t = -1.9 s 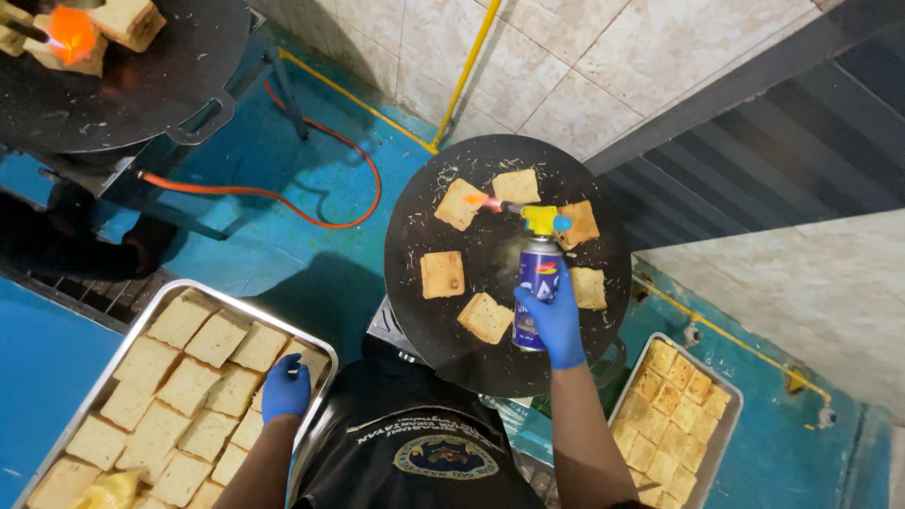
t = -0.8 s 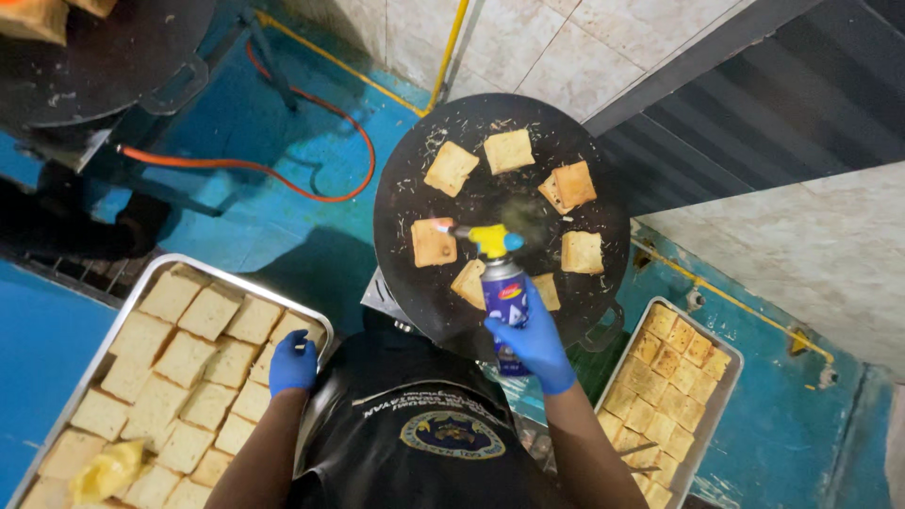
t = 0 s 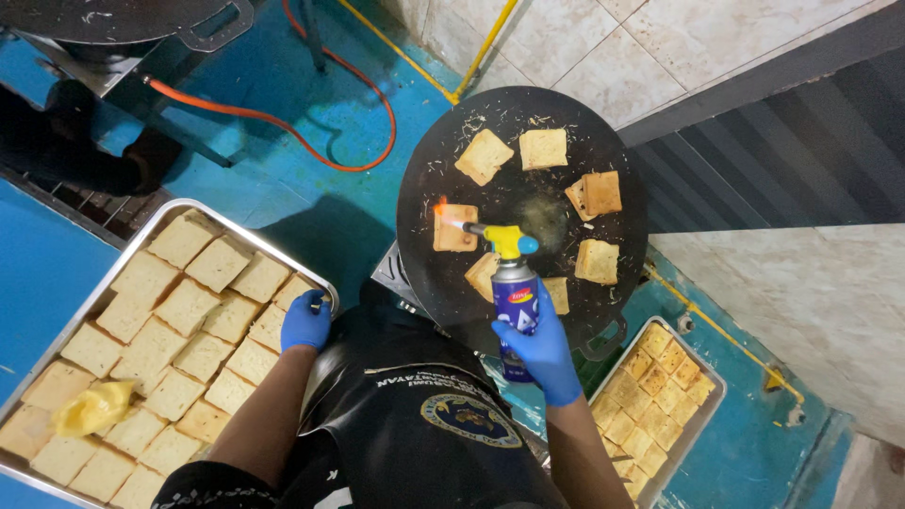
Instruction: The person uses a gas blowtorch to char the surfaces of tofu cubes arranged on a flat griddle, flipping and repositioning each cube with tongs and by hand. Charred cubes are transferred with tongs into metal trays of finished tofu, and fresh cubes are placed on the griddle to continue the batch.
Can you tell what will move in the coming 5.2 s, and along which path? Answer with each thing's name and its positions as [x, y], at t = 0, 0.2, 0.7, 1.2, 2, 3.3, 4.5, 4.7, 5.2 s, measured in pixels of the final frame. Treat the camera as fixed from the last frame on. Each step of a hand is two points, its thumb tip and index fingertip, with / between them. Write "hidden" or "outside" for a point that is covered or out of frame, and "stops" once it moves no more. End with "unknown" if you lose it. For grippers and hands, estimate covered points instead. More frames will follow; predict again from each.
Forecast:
gas blowtorch with yellow head and blue canister: [516, 300] [518, 322] [526, 296] [536, 310] [536, 314] [485, 324] [501, 463] [525, 493] outside
left hand: [328, 301]/[322, 292] [324, 302]/[320, 294] [329, 294]/[325, 285] [330, 288]/[326, 281] [337, 281]/[334, 271] [436, 353]/[442, 345] [479, 504]/[506, 454] outside/[518, 470] outside
right hand: [498, 324]/[525, 276] [502, 349]/[531, 297] [506, 320]/[535, 274] [515, 334]/[548, 288] [513, 336]/[552, 295] [462, 355]/[511, 313] [480, 495]/[552, 476] outside outside

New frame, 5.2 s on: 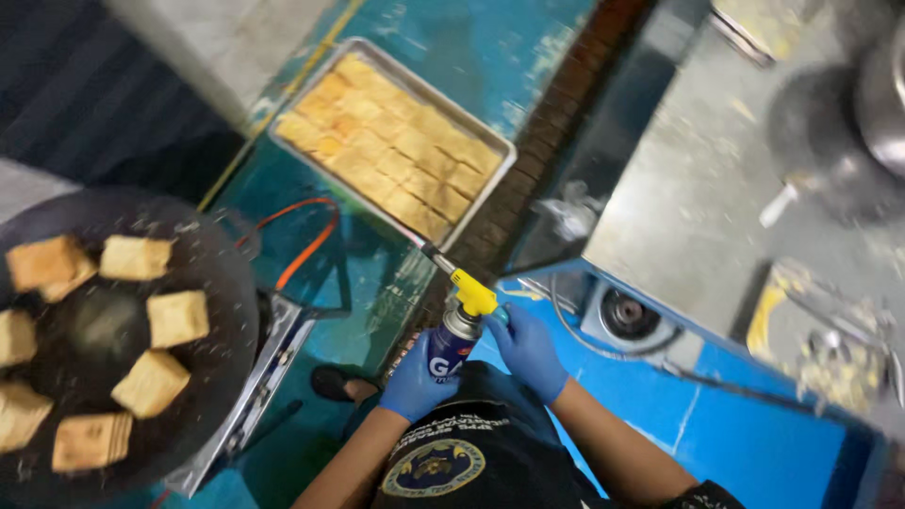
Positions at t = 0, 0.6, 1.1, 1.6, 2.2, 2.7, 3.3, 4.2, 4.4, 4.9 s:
gas blowtorch with yellow head and blue canister: [455, 334] [518, 350] [718, 246] [702, 238] hidden hidden hidden hidden hidden hidden
metal tongs: [436, 199] [436, 199] [436, 199] [436, 199] [433, 214] [374, 240] [249, 336] [243, 336] [210, 361] [223, 342]
pale tofu cube with one golden face: [150, 382] [150, 382] [150, 382] [150, 382] [150, 382] [150, 382] [156, 367] [179, 347] [154, 362] [175, 369]
left hand: [458, 380]/[442, 339] [492, 384]/[494, 327] [379, 373]/[357, 339] [331, 437]/[298, 436] [336, 495]/[305, 499] [285, 452]/[256, 451] [166, 381]/[139, 374] [213, 365]/[182, 352] [175, 372]/[158, 358] [183, 391]/[154, 382]
right hand: [489, 322]/[496, 325] [551, 335]/[547, 334] [748, 230]/[763, 248] [720, 203]/[756, 183] [410, 213]/[454, 192] [380, 268]/[383, 261] [268, 345]/[284, 335] [252, 358]/[265, 332] [226, 381]/[236, 357] [237, 361]/[256, 349]

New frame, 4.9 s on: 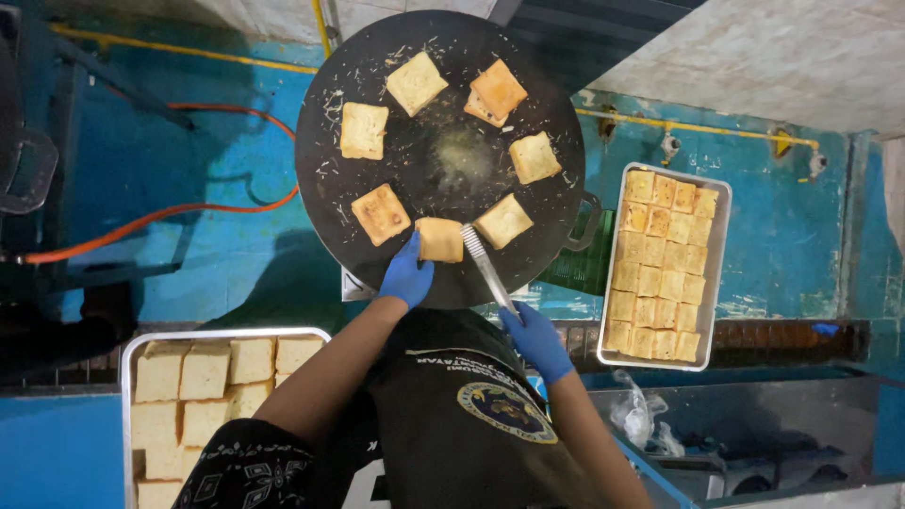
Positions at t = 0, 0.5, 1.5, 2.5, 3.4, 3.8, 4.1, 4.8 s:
metal tongs: [489, 273] [546, 279] [550, 255] [562, 204] [571, 223] [550, 227] [592, 189] [546, 123]
pale tofu cube with one golden face: [440, 239] [447, 237] [471, 221] stops
left hand: [428, 258]/[417, 226] [453, 262]/[450, 227] [483, 205]/[476, 200] [526, 162]/[524, 123] [508, 166]/[510, 145] [507, 156]/[508, 139] [485, 120]/[484, 104] [481, 112]/[469, 82]
right hand: [502, 311]/[505, 308] [560, 321]/[557, 318] [584, 295]/[581, 259] [573, 237]/[562, 235] [604, 272]/[609, 228] [584, 265]/[585, 231] [617, 228]/[610, 216] [559, 163]/[551, 163]

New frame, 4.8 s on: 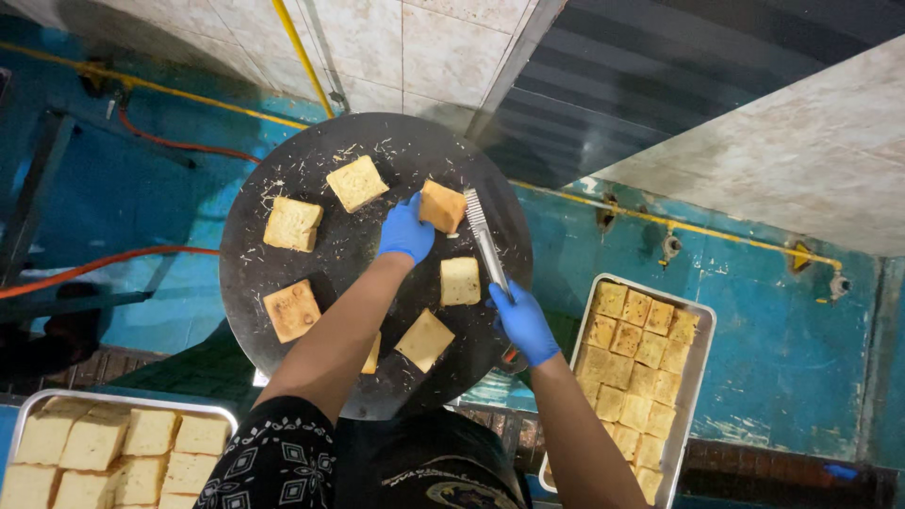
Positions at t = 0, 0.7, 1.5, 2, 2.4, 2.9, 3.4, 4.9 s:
metal tongs: [486, 243] [487, 241] [479, 238] [502, 248] [497, 245] [518, 218] [501, 220] [395, 231]
left hand: [425, 220]/[418, 189] [437, 179]/[427, 168] [428, 201]/[420, 170] [430, 183]/[429, 160] [434, 192]/[431, 169] [437, 215]/[426, 206] [457, 228]/[430, 209] [352, 148]/[353, 145]
right hand: [493, 287]/[491, 282] [513, 266]/[506, 267] [533, 272]/[512, 234] [551, 288]/[539, 251] [530, 282]/[525, 245] [542, 262]/[552, 224] [530, 266]/[533, 221] [439, 280]/[431, 242]

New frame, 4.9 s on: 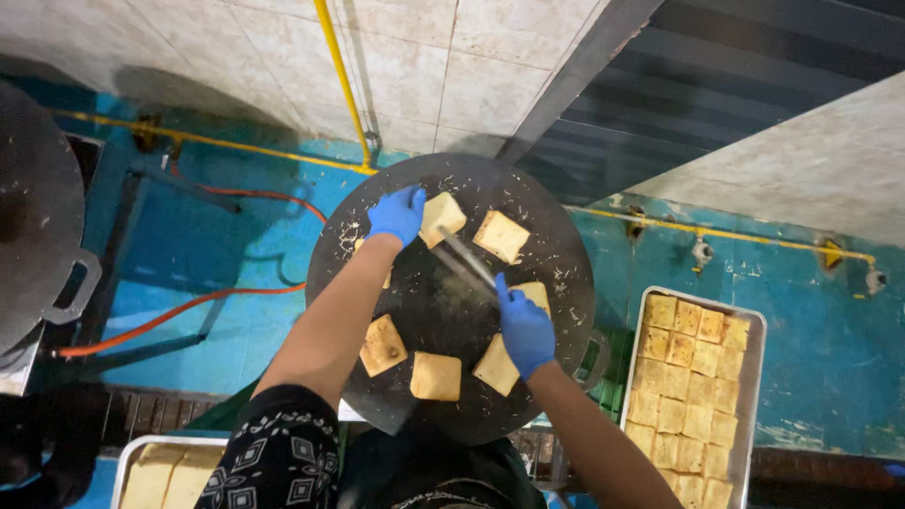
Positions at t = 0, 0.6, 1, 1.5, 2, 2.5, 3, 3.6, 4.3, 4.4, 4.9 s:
metal tongs: [468, 264] [439, 293] [426, 276] [447, 301] [445, 326] [439, 327] [427, 314] [529, 378] outside outside [666, 492]
tofu cube with one brown-spotted face: [380, 345] [380, 345] [380, 345] [380, 345] [378, 342] [378, 334] [351, 314] [374, 326] [385, 352] stops
left hand: [425, 191]/[421, 187] [352, 232]/[351, 234] [352, 218]/[352, 218] [344, 275]/[341, 263] [358, 329]/[351, 327] [363, 330]/[353, 318] [356, 357]/[349, 343] [376, 336]/[350, 305] [423, 413]/[426, 403] [424, 450]/[430, 443] outside
right hand: [513, 308]/[504, 273] [468, 326]/[465, 325] [455, 307]/[454, 279] [488, 338]/[477, 300] [486, 336]/[484, 329] [484, 333]/[474, 321] [490, 320]/[456, 298] [554, 434]/[570, 394] outside outside outside

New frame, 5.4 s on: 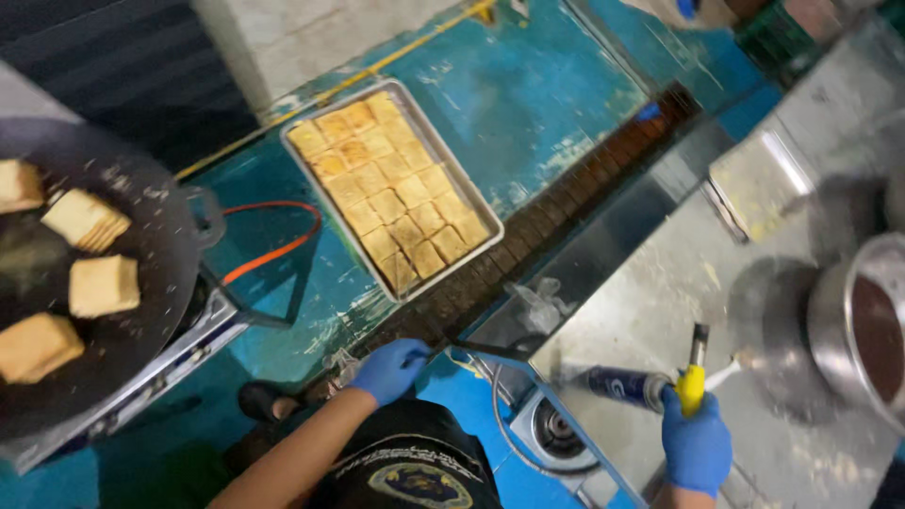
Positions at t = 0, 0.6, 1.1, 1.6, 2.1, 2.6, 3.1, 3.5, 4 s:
gas blowtorch with yellow head and blue canister: [648, 390] [446, 341] [347, 357] [336, 355] [333, 353] [290, 349] [188, 352] [139, 340] [138, 341]
left hand: [421, 362]/[424, 353] [453, 383]/[419, 300] [370, 385]/[295, 334] [358, 379]/[297, 323] [349, 380]/[286, 327] [302, 381]/[241, 320] [196, 376]/[122, 319] [116, 388]/[42, 315] [123, 385]/[101, 358]
right hand: [664, 391]/[702, 394] [452, 341]/[453, 320] [368, 343]/[355, 317] [350, 349]/[340, 318] [354, 343]/[346, 314] [312, 351]/[312, 311] [217, 354]/[229, 317] [196, 389]/[190, 332] [133, 388]/[136, 319]

